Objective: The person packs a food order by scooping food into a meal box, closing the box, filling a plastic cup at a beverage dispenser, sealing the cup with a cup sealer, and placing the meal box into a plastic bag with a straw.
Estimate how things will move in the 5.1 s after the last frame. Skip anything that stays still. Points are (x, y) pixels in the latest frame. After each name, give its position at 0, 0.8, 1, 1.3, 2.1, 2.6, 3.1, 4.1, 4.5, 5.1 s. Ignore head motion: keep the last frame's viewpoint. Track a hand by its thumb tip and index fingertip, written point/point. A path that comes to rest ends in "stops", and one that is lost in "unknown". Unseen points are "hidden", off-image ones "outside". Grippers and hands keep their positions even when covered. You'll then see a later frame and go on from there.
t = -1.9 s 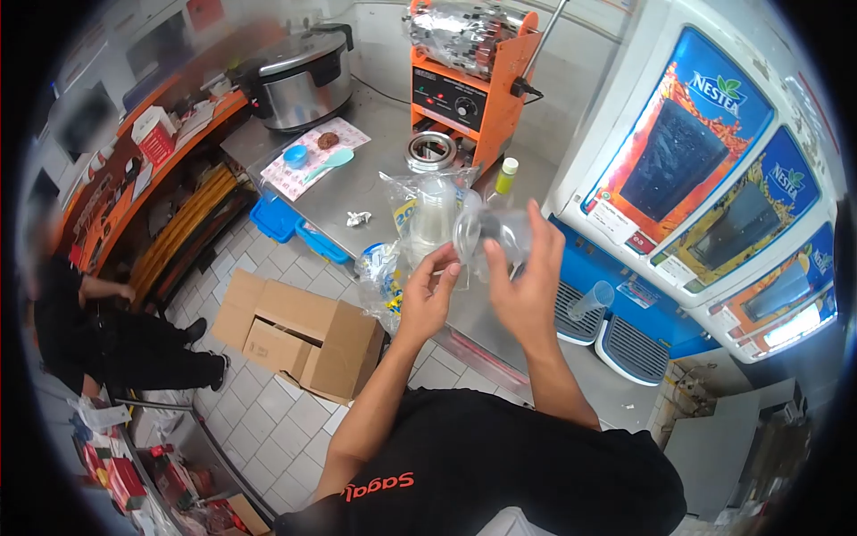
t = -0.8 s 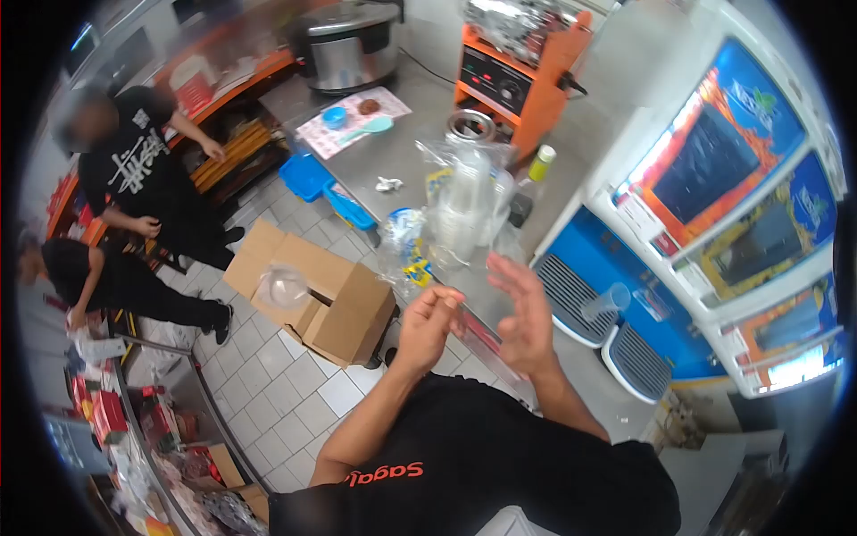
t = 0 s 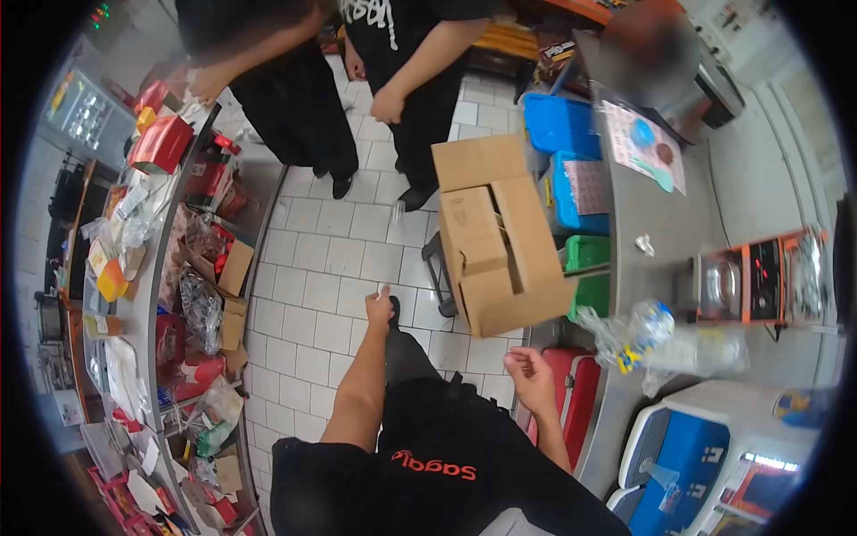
clear plastic cup: (398, 213) (398, 213) (396, 209) (393, 229) (388, 296) (427, 339) (481, 365) (452, 331) (433, 349) (442, 352)
clear plastic cup: (398, 213) (398, 213) (395, 208) (391, 226) (384, 286) (419, 344) (466, 385) (676, 422) (725, 343) (721, 356)
left hand: (389, 284)/(381, 293) (372, 242)/(365, 235) (385, 241)/(381, 238) (369, 239)/(359, 231) (373, 263)/(367, 233) (378, 370)/(391, 328) (411, 431)/(437, 396) (529, 450)/(548, 406) (522, 453)/(516, 408) (538, 455)/(541, 413)
right hand: (506, 361)/(511, 351) (384, 202)/(393, 192) (376, 196)/(380, 179) (369, 201)/(374, 203) (374, 228)/(372, 240) (396, 345)/(390, 352) (447, 410)/(440, 416) (689, 470)/(683, 464) (715, 384)/(713, 375) (665, 450)/(668, 456)

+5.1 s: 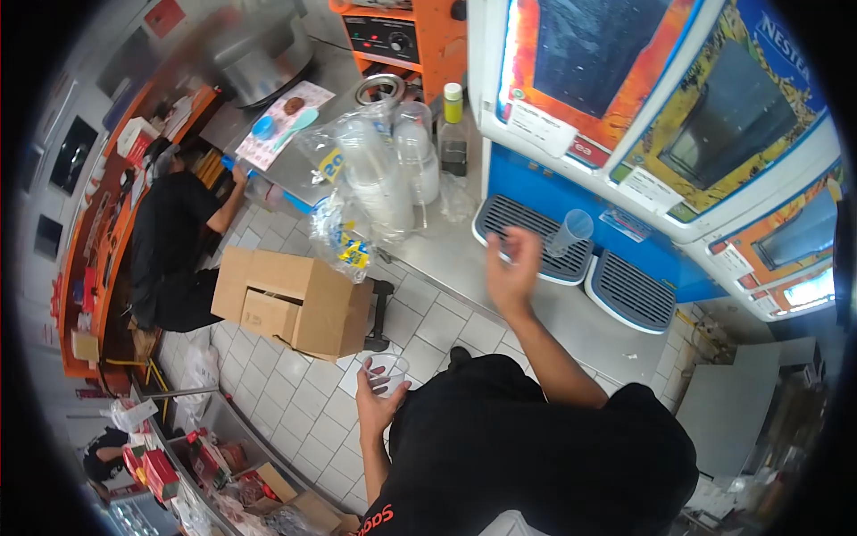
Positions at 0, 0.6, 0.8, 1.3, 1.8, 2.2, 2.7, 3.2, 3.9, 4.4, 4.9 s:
clear plastic cup: (386, 375) (424, 346) (422, 352) (379, 359) (279, 392) (172, 492) (182, 479) (348, 375) stops
tall clear measuring cup: (569, 233) (592, 244) (598, 215) (600, 210) (603, 203) (607, 201) (608, 201) (605, 203) stops
left hand: (409, 385)/(370, 360) (446, 364)/(417, 326) (439, 370)/(415, 329) (396, 378)/(372, 338) (266, 400)/(313, 368) (166, 505)/(182, 525) (177, 489)/(197, 498) (363, 385)/(346, 364) (363, 379)/(349, 382) stops
right hand: (488, 239)/(509, 232) (566, 244)/(590, 234) (581, 206)/(604, 209) (580, 198)/(602, 207) (581, 198)/(604, 207) (582, 193)/(595, 205) (584, 194)/(599, 207) stops

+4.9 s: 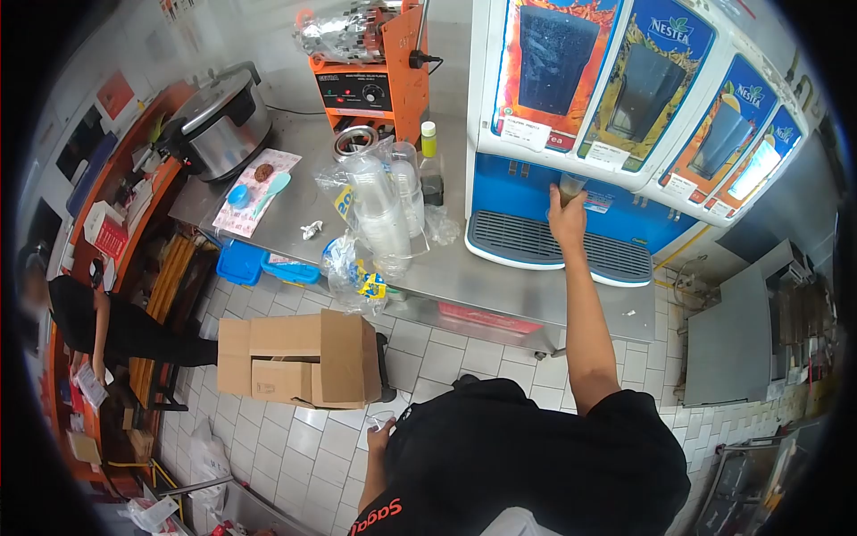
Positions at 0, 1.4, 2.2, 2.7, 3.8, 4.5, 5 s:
clear plastic cup: (380, 423) (480, 298) (535, 276) (530, 282) (522, 285) stops
tall clear measuring cup: (569, 189) (567, 193) (556, 252) (552, 249) (567, 197) stops
left hand: (396, 422)/(377, 425) (497, 315)/(472, 280) (553, 299)/(523, 249) (551, 307)/(518, 257) (544, 308)/(509, 259) stops
right hand: (552, 187)/(571, 193) (559, 193)/(572, 193) (569, 257)/(559, 232) (564, 250)/(546, 231) (556, 201)/(570, 198) stops

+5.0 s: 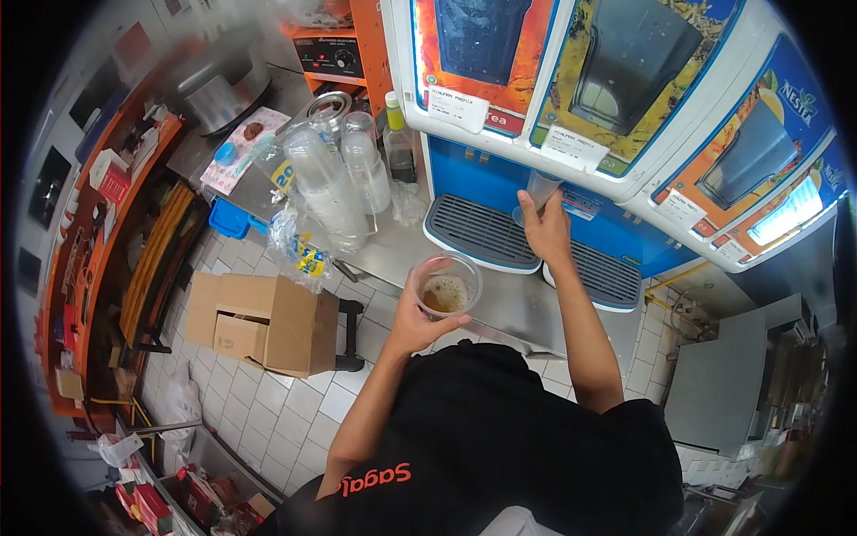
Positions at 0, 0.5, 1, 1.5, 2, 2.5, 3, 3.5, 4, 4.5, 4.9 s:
clear plastic cup: (446, 287) (448, 288) (449, 288) (448, 288) (448, 289) (449, 298) (443, 307) (436, 317) (444, 295) (403, 312) (360, 339)
tall clear measuring cup: (538, 192) (538, 192) (538, 191) (539, 192) (539, 191) (540, 189) (540, 187) (541, 189) (477, 256) (420, 279) (399, 251)
right hand: (521, 193)/(541, 191) (522, 193)/(542, 193) (522, 192)/(541, 192) (521, 192)/(542, 191) (521, 192)/(541, 191) (522, 192)/(543, 192) (521, 191)/(541, 191) (520, 193)/(542, 190) (493, 270)/(483, 240) (443, 273)/(406, 267) (386, 268)/(398, 246)

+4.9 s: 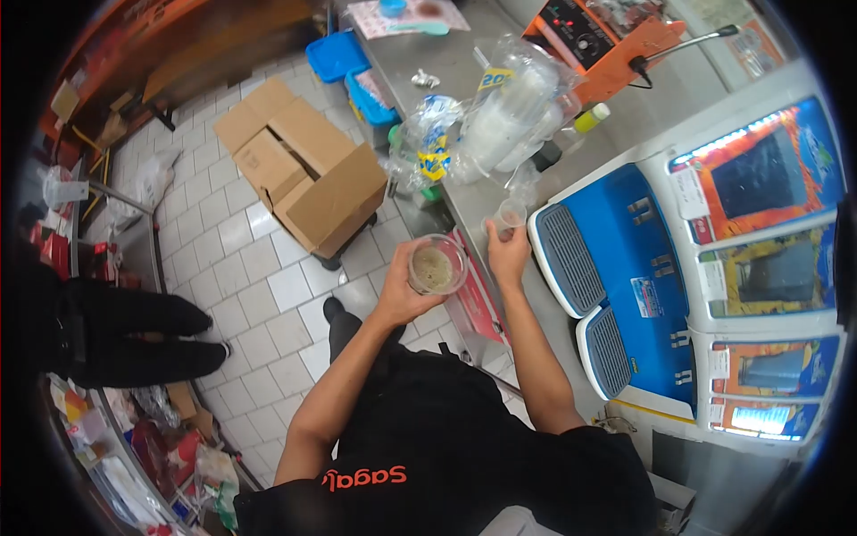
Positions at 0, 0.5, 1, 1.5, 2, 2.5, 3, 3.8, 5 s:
clear plastic cup: (435, 267) (368, 285) (387, 268) (386, 244) (399, 244) (409, 248) (411, 249) stops
red cooler lid: (479, 288) (479, 288) (478, 251) (488, 250) (504, 255) (490, 258) stops
left hand: (448, 297)/(427, 244) (384, 299)/(358, 267) (397, 278)/(380, 257) (397, 252)/(379, 232) (408, 254)/(393, 232) (418, 258)/(405, 236) unknown
right hand: (488, 223)/(509, 214) (429, 299)/(434, 294) (461, 251)/(463, 245) (510, 235)/(513, 234) (510, 243)/(513, 240) (468, 276)/(472, 273) (465, 257)/(469, 250) (488, 277)/(490, 277) (489, 282)/(497, 283)

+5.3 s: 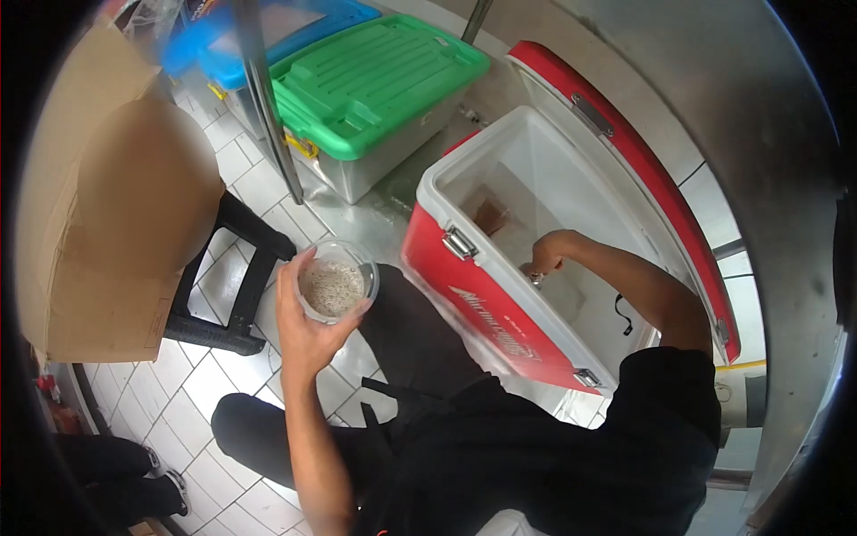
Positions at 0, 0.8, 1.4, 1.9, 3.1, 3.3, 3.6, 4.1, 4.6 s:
clear plastic cup: (335, 283) (335, 280) (355, 286) (354, 285) (375, 287) (378, 287) (380, 286) (417, 263) (440, 280)
metal ice scoop: (533, 276) hidden hidden hidden hidden hidden hidden (507, 187) (475, 247)
left hand: (365, 303)/(313, 251) (362, 309)/(310, 248) (381, 312)/(333, 255) (382, 308)/(336, 255) (400, 312)/(358, 256) (400, 314)/(361, 259) (398, 316)/(360, 263) (439, 293)/(395, 232) (454, 308)/(422, 248)
right hand: (524, 276)/(540, 274) (475, 269)/(469, 262) (469, 270)/(464, 259) (494, 268)/(492, 259) (598, 268)/(594, 265) (590, 255)/(585, 253) (546, 231)/(540, 232) (538, 180)/(529, 187) (503, 224)/(496, 212)

